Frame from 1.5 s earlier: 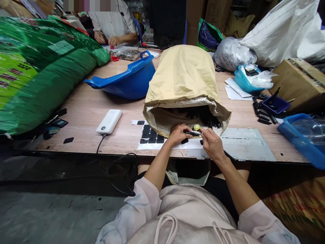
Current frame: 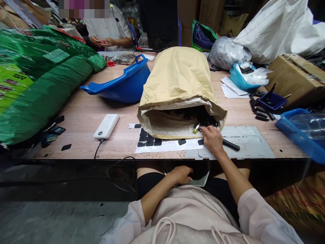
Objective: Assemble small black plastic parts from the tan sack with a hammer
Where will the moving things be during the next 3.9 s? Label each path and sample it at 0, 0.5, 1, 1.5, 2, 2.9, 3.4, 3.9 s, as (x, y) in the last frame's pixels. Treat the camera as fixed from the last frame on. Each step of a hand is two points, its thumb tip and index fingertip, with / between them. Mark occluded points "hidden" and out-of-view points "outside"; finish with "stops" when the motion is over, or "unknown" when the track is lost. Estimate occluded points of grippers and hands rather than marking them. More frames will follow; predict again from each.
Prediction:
small hammer with yellow tip and black handle: (216, 138) (216, 137) (216, 138) (216, 137) (208, 142) (208, 145) (214, 138) (215, 138)
small black plastic part: hidden hidden (182, 131) (186, 133) (186, 133) (186, 135) (186, 134) (191, 170)
right hand: (204, 131)/(199, 127) (203, 131)/(199, 127) (203, 131)/(200, 127) (204, 131)/(200, 126) (195, 133)/(190, 127) (196, 135)/(191, 129) (201, 132)/(198, 129) (200, 132)/(197, 129)

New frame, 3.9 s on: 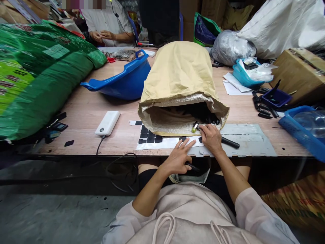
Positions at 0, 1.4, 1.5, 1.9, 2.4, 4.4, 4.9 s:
left hand: (190, 168)/(191, 164) (193, 117)/(196, 115) (193, 119)/(196, 117) (183, 129)/(183, 123) (187, 133)/(186, 129) (193, 170)/(194, 165) unknown

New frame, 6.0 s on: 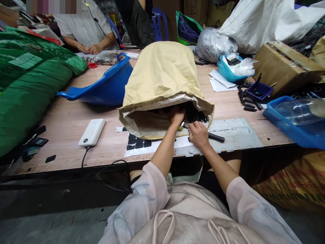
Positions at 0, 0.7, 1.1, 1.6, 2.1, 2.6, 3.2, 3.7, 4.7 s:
small hammer with yellow tip and black handle: (203, 132) (205, 134) (199, 139) (202, 141) (206, 132) stops
small black plastic part: hidden (181, 130) (179, 130) (181, 131) (182, 132) (200, 180) hidden hidden hidden
left hand: (184, 110)/(182, 113) (179, 132)/(180, 130) (180, 133)/(181, 131) (180, 133)/(181, 130) (181, 135)/(181, 132) (197, 178)/(199, 175) (194, 182)/(193, 178) (189, 117)/(195, 115) (176, 125)/(179, 122)
right hand: (190, 128)/(188, 126) (196, 126)/(190, 120) (188, 132)/(182, 127) (192, 132)/(187, 127) (193, 127)/(190, 124) (193, 128)/(191, 125) (193, 128)/(191, 125) (192, 130)/(190, 127) (191, 131)/(191, 130)

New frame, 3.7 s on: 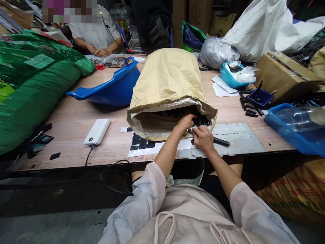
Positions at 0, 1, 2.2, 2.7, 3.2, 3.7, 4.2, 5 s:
small black plastic part: hidden (179, 126) (183, 133) (183, 132) (183, 133) (196, 160) hidden hidden
left hand: (192, 121)/(198, 118) (178, 128)/(181, 124) (184, 135)/(185, 132) (184, 135)/(186, 132) (184, 136)/(185, 132) (197, 162)/(197, 159) (188, 180)/(191, 173) (188, 124)/(190, 121)

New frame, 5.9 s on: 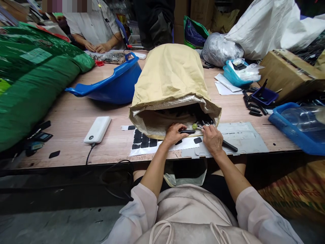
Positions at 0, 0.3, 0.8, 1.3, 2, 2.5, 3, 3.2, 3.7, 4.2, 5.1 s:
small hammer with yellow tip and black handle: (215, 138) (210, 140) (207, 143) (214, 139) (215, 135) (214, 134) (215, 135) (215, 134) (214, 135) stops
small black plastic part: (187, 131) (187, 132) (185, 132) (188, 132) (188, 133) (200, 161) hidden hidden hidden hidden hidden
left hand: (188, 134)/(188, 129) (188, 135)/(188, 130) (187, 134)/(188, 132) (187, 134)/(188, 131) (187, 135)/(188, 133) (196, 161)/(199, 158) (187, 174)/(189, 164) (203, 189)/(204, 186) (165, 104)/(161, 104) (167, 111)/(164, 114) (188, 134)/(188, 131)
right hand: (203, 129)/(203, 128) (200, 130)/(197, 125) (195, 135)/(191, 130) (202, 130)/(199, 124) (202, 129)/(200, 127) stops

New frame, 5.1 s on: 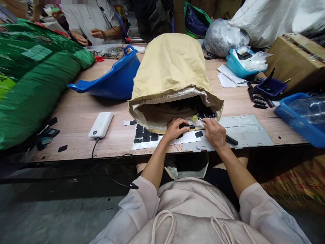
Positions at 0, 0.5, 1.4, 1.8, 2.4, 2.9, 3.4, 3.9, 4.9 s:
small hammer with yellow tip and black handle: (215, 131) (211, 134) (214, 133) (217, 130) (216, 130) (216, 132) (215, 131) (215, 131) (208, 135)
small black plastic part: hidden hidden hidden hidden hidden hidden (200, 111) (187, 125) (187, 125)
right hand: (204, 123)/(202, 119) (201, 126)/(197, 120) (204, 126)/(200, 119) (204, 124)/(200, 119) (203, 125)/(200, 120) (202, 128)/(201, 128) (201, 128)/(198, 125) (204, 124)/(204, 124) (197, 127)/(193, 121)

